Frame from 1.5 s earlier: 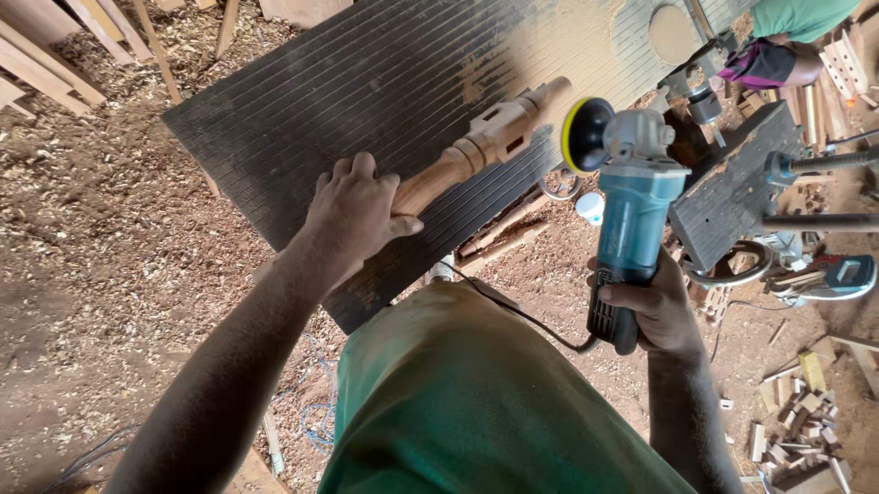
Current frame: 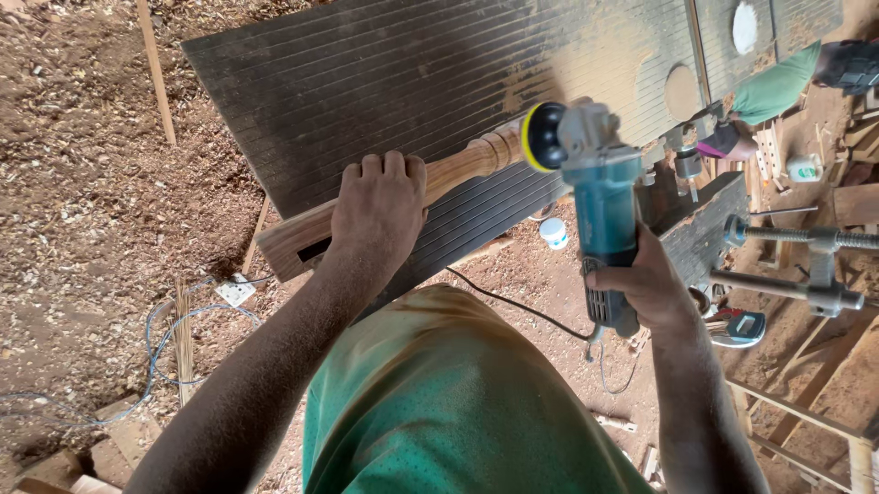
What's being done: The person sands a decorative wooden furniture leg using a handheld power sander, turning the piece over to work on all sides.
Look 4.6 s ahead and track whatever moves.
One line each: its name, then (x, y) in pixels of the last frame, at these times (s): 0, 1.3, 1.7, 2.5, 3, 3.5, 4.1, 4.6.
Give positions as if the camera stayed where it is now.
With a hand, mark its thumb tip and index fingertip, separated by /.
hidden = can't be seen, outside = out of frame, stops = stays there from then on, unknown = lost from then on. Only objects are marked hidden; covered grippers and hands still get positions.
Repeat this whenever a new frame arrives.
teal power sander with yellow disc: (602, 199) (610, 169) (608, 166) (603, 165) (620, 158) (632, 160) (631, 170) (619, 169)
left hand: (420, 209)/(401, 162) (415, 201)/(400, 164) (413, 203)/(401, 163) (409, 203)/(402, 161) (410, 203)/(403, 162) (411, 203)/(404, 162) (476, 211)/(463, 173) (655, 222)/(635, 197)
right hand: (589, 275)/(593, 226) (592, 247)/(597, 204) (597, 245)/(598, 199) (602, 242)/(601, 196) (606, 233)/(617, 177) (621, 233)/(623, 182) (617, 247)/(617, 200) (604, 247)/(609, 197)

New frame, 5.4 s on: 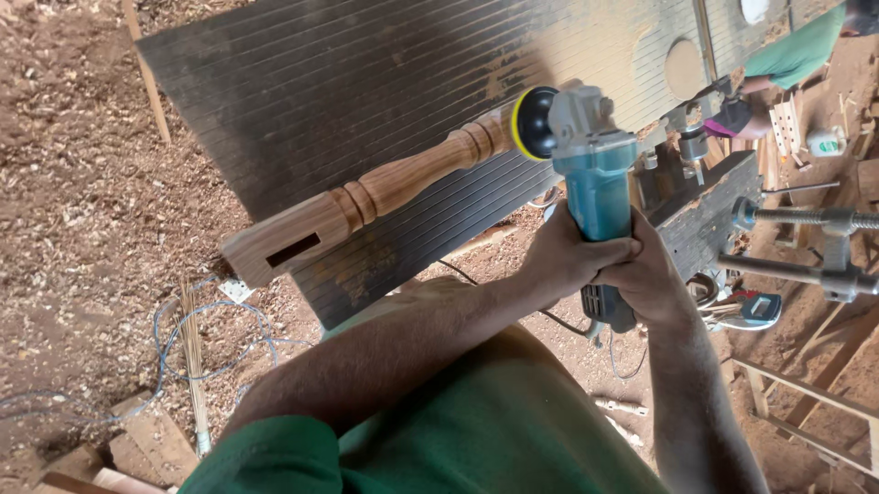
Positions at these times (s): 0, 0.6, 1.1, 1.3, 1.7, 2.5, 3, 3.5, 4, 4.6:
teal power sander with yellow disc: (595, 188) (596, 189) (597, 175) (586, 171) (613, 164) (601, 168) (576, 180) (575, 173) (589, 190) (578, 183)
left hand: (639, 246)/(606, 208) (638, 244)/(605, 213) (631, 231)/(595, 207) (630, 219)/(600, 195) (644, 228)/(622, 196) (632, 226)/(608, 208) (620, 227)/(582, 198) (620, 220)/(596, 196) (622, 254)/(600, 223) (610, 247)/(586, 213)
right hand: (585, 265)/(589, 209) (589, 264)/(589, 207) (581, 253)/(586, 203) (578, 245)/(585, 200) (588, 242)/(598, 194) (576, 238)/(588, 191) (570, 254)/(574, 202) (571, 247)/(575, 197) (573, 267)/(579, 216) (563, 261)/(569, 208)

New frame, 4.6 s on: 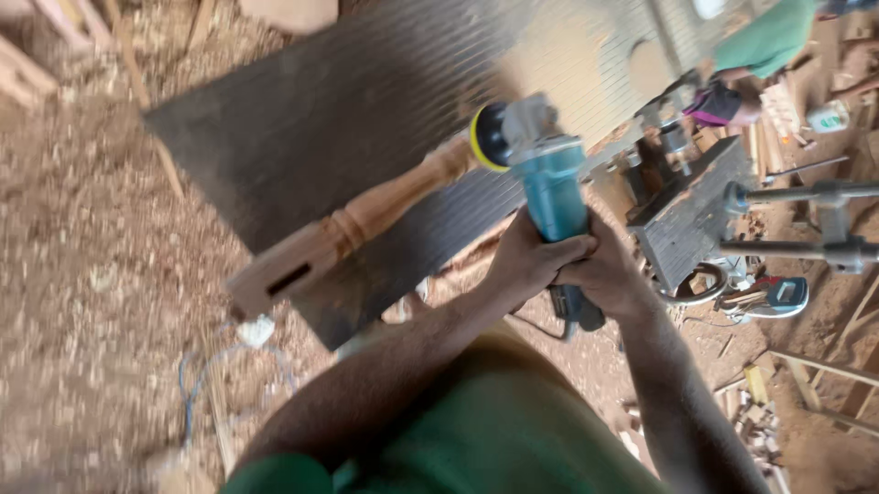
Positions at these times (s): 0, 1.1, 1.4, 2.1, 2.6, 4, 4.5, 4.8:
teal power sander with yellow disc: (552, 193) (617, 217) (596, 223) (554, 178) (547, 163) (542, 137) (541, 138) (530, 156)
turned wooden furniture leg: (383, 203) (383, 203) (390, 190) (367, 209) stops
left hand: (589, 249)/(566, 220) (469, 230)/(445, 169) (393, 230)/(354, 183) (336, 282)/(300, 211) (324, 261)/(295, 232) (316, 270)/(298, 234) stops
right hand: (548, 268)/(548, 217) (586, 275)/(591, 229) (574, 278)/(573, 233) (546, 247)/(548, 197) (540, 232)/(541, 190) (538, 197)/(542, 155) (540, 202)/(540, 163) (532, 221)/(533, 175)

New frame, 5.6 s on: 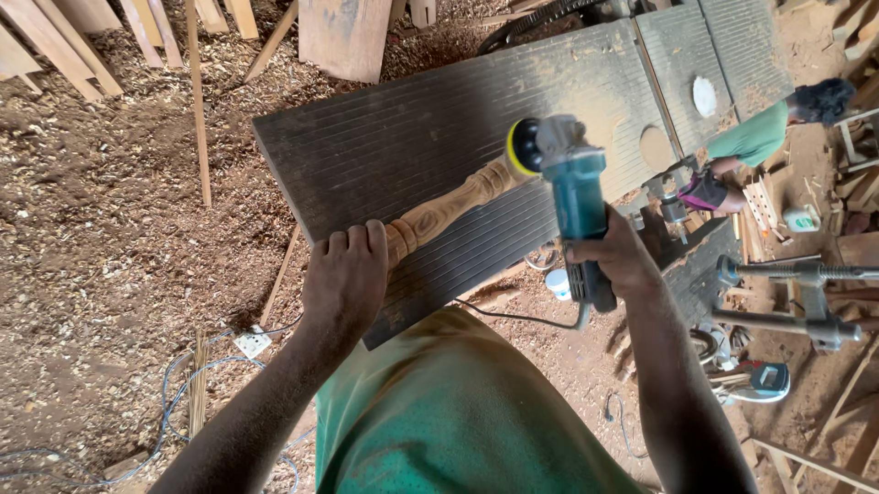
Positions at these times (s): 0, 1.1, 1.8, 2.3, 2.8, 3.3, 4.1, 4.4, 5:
teal power sander with yellow disc: (575, 198) (590, 200) (584, 195) (571, 199) (644, 206) (603, 211) (587, 210) (581, 205) (583, 198)
left hand: (376, 258)/(368, 224) (377, 258)/(365, 226) (376, 259)/(366, 227) (375, 261)/(367, 228) (388, 295)/(349, 245) (380, 261)/(340, 227) (381, 276)/(351, 230) stops
right hand: (572, 256)/(571, 220) (577, 257)/(581, 222) (573, 249)/(577, 213) (569, 252)/(571, 215) (628, 261)/(625, 219) (592, 272)/(595, 231) (577, 265)/(580, 231) (575, 259)/(578, 222) (574, 248)/(577, 217)

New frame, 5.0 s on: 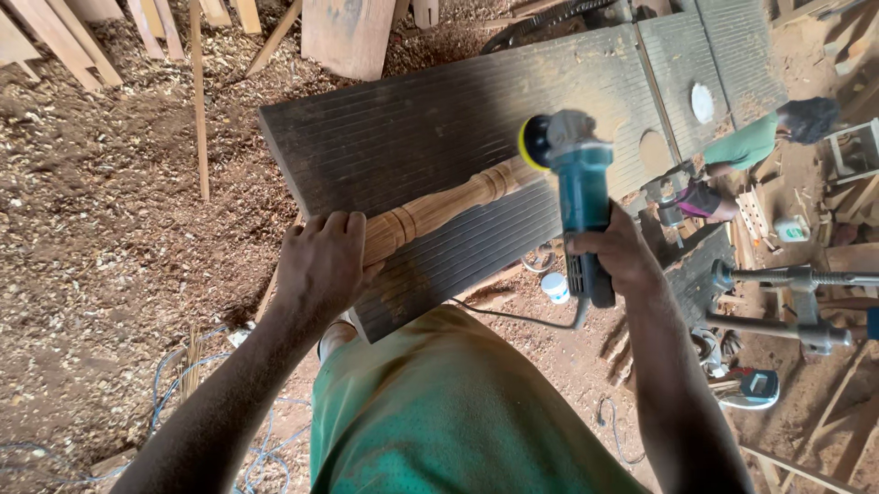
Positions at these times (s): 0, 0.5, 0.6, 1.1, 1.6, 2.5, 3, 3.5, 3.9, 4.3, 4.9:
teal power sander with yellow disc: (581, 192) (570, 202) (580, 194) (576, 214) (586, 201) (574, 201) (608, 203) (576, 206) (571, 208) (566, 201) (611, 216)
turned wooden furniture leg: (430, 210) (432, 212) (426, 210) (425, 206) (424, 208) (429, 211) (422, 213) (423, 210) (420, 208) (420, 210) (410, 207)
left hand: (377, 268)/(351, 223) (378, 269)/(349, 225) (377, 269)/(347, 228) (374, 265)/(343, 222) (374, 264)/(341, 224) (375, 271)/(347, 222) (379, 266)/(337, 224) (379, 266)/(342, 224) (377, 266)/(339, 223) (376, 267)/(337, 225) (350, 241)/(335, 227)
right hand: (571, 241)/(574, 211) (566, 255)/(569, 214) (570, 249)/(575, 216) (572, 271)/(574, 233) (571, 258)/(575, 226) (569, 254)/(571, 217) (595, 256)/(597, 222) (569, 262)/(572, 225) (570, 267)/(570, 227) (566, 257)/(568, 219) (597, 271)/(600, 228)

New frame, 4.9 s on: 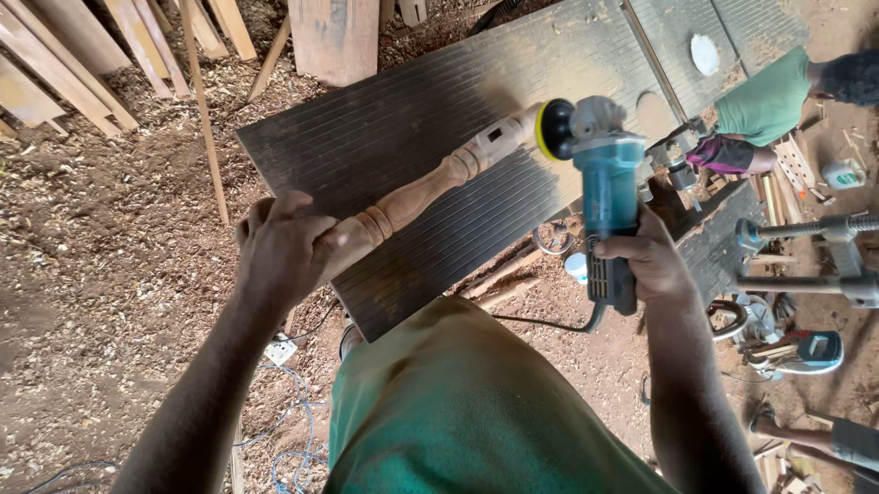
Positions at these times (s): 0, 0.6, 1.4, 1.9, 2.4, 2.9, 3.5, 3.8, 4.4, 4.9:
teal power sander with yellow disc: (607, 189) (559, 179) (571, 154) (552, 166) (564, 170) (586, 206) (590, 241) (602, 251) (580, 271) (602, 234)
turned wooden furniture leg: (407, 202) (410, 200) (415, 199) (411, 197) (408, 197) (441, 184) stops
left hand: (345, 240)/(331, 229) (356, 274)/(331, 222) (350, 275)/(332, 220) (352, 277)/(330, 219) (347, 272)/(327, 217) (451, 253)/(432, 212) (630, 264)/(604, 235) (642, 270)/(610, 231) (628, 299)/(606, 273) (653, 278)/(626, 248)
right hand: (598, 247)/(598, 203) (560, 236)/(559, 197) (565, 216)/(568, 181) (560, 226)/(559, 185) (558, 224)/(564, 188) (588, 271)/(576, 227) (705, 273)/(676, 231) outside (611, 369)/(604, 323) (618, 317)/(605, 280)

